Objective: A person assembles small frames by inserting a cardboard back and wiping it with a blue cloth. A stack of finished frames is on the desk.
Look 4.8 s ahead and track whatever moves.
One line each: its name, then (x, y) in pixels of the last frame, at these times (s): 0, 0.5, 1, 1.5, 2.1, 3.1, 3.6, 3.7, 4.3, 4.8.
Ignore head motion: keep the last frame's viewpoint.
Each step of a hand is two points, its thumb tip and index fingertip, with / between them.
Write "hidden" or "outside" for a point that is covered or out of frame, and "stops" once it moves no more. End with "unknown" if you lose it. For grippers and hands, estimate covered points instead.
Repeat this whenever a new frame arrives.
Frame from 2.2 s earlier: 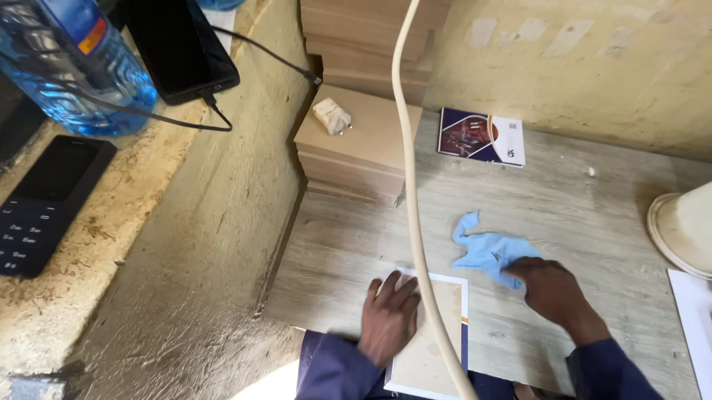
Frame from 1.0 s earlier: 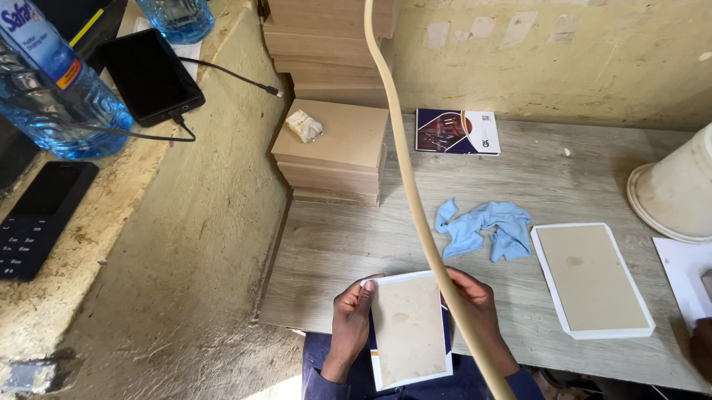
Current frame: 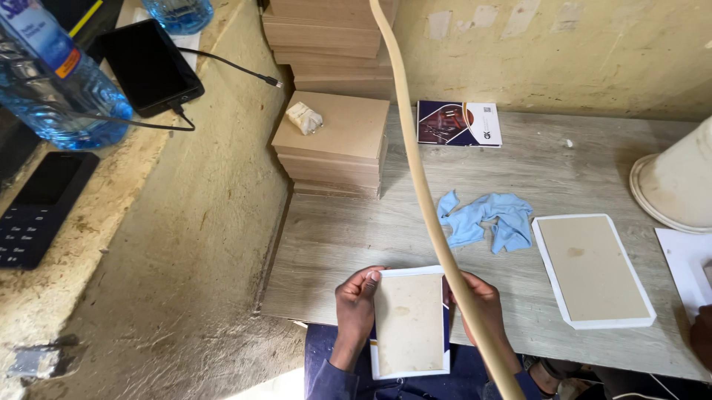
blue cloth: (489, 217) (489, 217) (489, 217) (489, 217) (489, 217) (443, 224) (464, 219) (439, 213) (473, 225) (473, 225)
cardboard panel with navy and white paper border: (409, 322) (425, 321) (430, 321) (428, 322) (417, 306) (419, 317) (417, 310) (417, 312) (414, 312) (411, 309)
left hand: (380, 279)/(387, 276) (391, 286)/(392, 280) (393, 284)/(399, 274) (395, 286)/(397, 295) (394, 254)/(395, 253) (413, 291)/(408, 278) (411, 291)/(413, 268) (411, 295)/(412, 269) (396, 294)/(402, 276) (371, 309)/(364, 298)
right hand: (451, 293)/(451, 276) (467, 282)/(462, 273) (478, 279)/(474, 272) (475, 287)/(473, 288) (442, 267)/(441, 257) (425, 269)/(429, 278) (439, 267)/(441, 278) (406, 258)/(411, 267) (513, 299)/(499, 283) (437, 337)/(434, 348)

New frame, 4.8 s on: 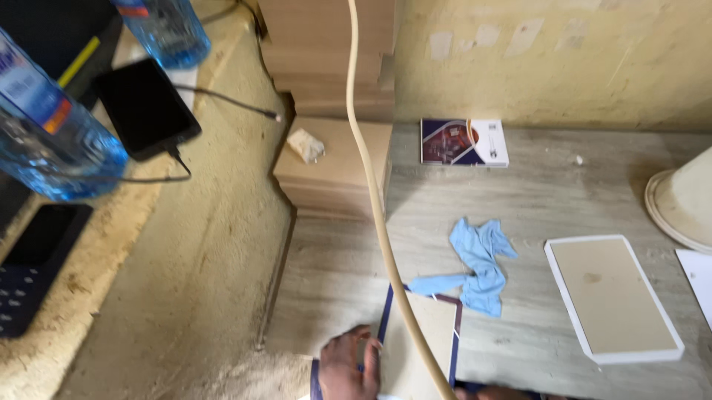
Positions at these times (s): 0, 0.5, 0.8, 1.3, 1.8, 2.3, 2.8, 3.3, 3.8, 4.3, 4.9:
blue cloth: (479, 263) (479, 263) (479, 263) (479, 263) (479, 263) (479, 263) (479, 263) (479, 263) (479, 263) (487, 245) (421, 267)
cardboard panel with navy and white paper border: (419, 347) (435, 341) (470, 161) (471, 145) stops
cardboard panel with navy and white paper border: (612, 298) (612, 298) (612, 298) (612, 298) (610, 303) (491, 376) (423, 342) (430, 330) stops
left hand: (378, 348)/(370, 334) (348, 320)/(361, 325) (360, 319)/(362, 318) (415, 346)/(417, 351) (598, 384)/(600, 351) (409, 342)/(431, 322) (399, 316)/(383, 293) (415, 307)/(404, 282) (425, 323)/(416, 289) (427, 319)/(426, 291) (419, 320)/(421, 299)
right hand: (448, 377)/(444, 387) (488, 335)/(476, 383) (487, 171)/(480, 180) (558, 226)/(568, 244) (652, 312)/(661, 330) (542, 367)/(537, 362) (465, 314)/(466, 314) (405, 312)/(420, 288) (429, 327)/(438, 297) (471, 291)/(476, 287) (439, 301)/(443, 305)

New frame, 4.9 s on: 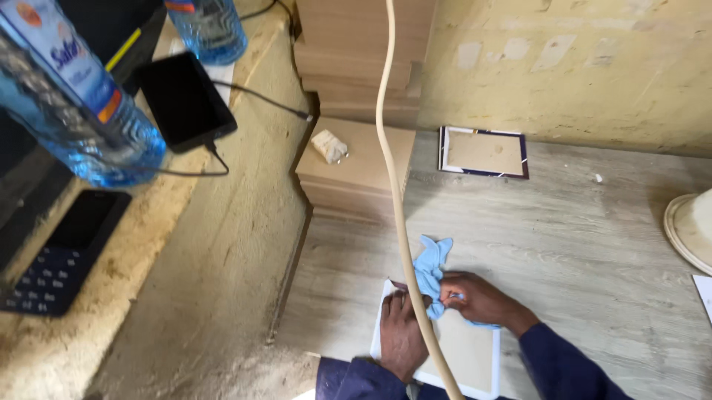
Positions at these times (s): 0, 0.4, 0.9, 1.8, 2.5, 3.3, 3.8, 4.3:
blue cloth: (433, 272) (402, 263) (470, 304) (538, 268) (538, 268) (502, 253) (445, 243) (554, 251)
cardboard panel with navy and white paper border: (439, 339) (437, 341) (414, 344) (433, 327) (435, 332) (439, 335) (435, 331) (435, 330)
left hand: (428, 325)/(430, 304) (429, 326)/(425, 316) (423, 380)/(412, 379) (413, 304)/(395, 288) (427, 325)/(428, 298) (423, 329)/(428, 298) (425, 330)/(426, 317) (439, 397)/(439, 397)
right hand: (447, 307)/(451, 311) (424, 295)/(427, 295) (509, 324)/(487, 321) (463, 305)/(470, 302) (434, 327)/(448, 299) (461, 308)/(460, 311) (385, 286)/(383, 288) (500, 295)/(482, 280)

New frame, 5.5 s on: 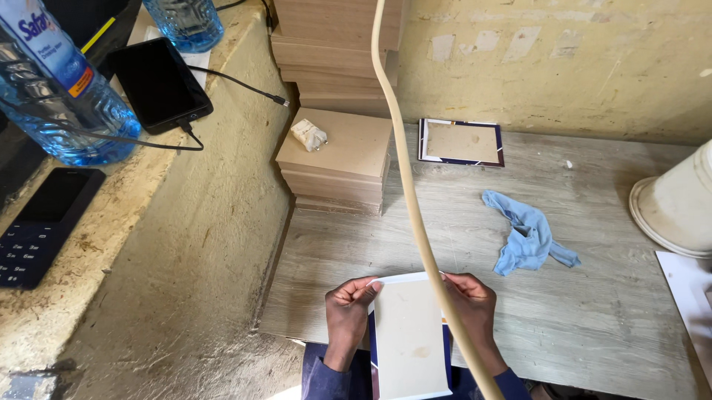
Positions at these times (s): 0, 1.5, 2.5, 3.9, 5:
blue cloth: (527, 233) (527, 233) (525, 227) (462, 197) (462, 197)
cardboard panel with navy and white paper border: (409, 338) (414, 355) (413, 348) stops
left hand: (381, 290)/(379, 286) (389, 304)/(392, 304) (394, 319)/(400, 294) (388, 382)/(378, 385) (387, 309)/(390, 300)
right hand: (445, 290)/(445, 283) (461, 317)/(449, 313) (496, 259)/(493, 263) (399, 300)/(382, 291) (454, 312)/(454, 301)

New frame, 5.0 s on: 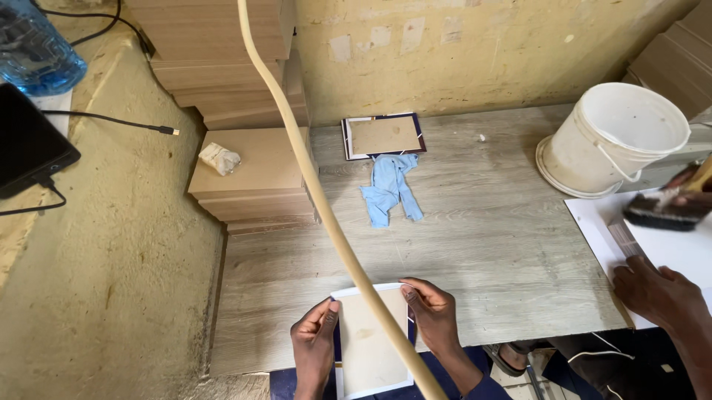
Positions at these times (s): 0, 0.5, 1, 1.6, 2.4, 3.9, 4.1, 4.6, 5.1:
blue cloth: (388, 187) (388, 187) (388, 187) (388, 187) (388, 187) (355, 236) (377, 237) (362, 228) (385, 195)
cardboard panel with navy and white paper border: (373, 340) (387, 342) (377, 342) (387, 345) (389, 357) (379, 317) (378, 317) (374, 315) (417, 330)
left hand: (339, 311)/(341, 301) (344, 323)/(342, 320) (331, 317)/(332, 323) (343, 320)/(344, 314) (348, 321)/(352, 320) (363, 295)/(355, 284) (363, 296)/(354, 274) (363, 299)/(362, 286) (399, 315)/(389, 291)
right hand: (405, 296)/(403, 285) (410, 293)/(411, 286) (409, 300)/(404, 288) (419, 291)/(423, 310) (418, 309)/(415, 313) (369, 276)/(373, 274) (391, 272)/(392, 268) (365, 268)/(370, 253) unknown

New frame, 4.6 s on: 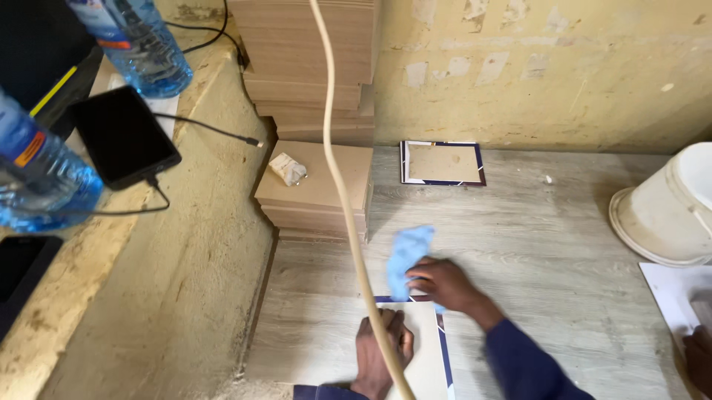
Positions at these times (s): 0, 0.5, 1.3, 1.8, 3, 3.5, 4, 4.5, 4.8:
blue cloth: (409, 258) (438, 227) stops
cardboard panel with navy and white paper border: (414, 353) (461, 381) (443, 163) stops
cardboard panel with white paper border: hidden hidden hidden outside (501, 353) (420, 359) (417, 345) stops
left hand: (403, 334)/(404, 320) (442, 360)/(432, 331) (382, 327)/(377, 319) (382, 330)/(380, 324) (372, 339)/(374, 312) (377, 333)/(373, 324) (391, 314)/(386, 302) (401, 328)/(397, 309) (406, 331)/(397, 297)

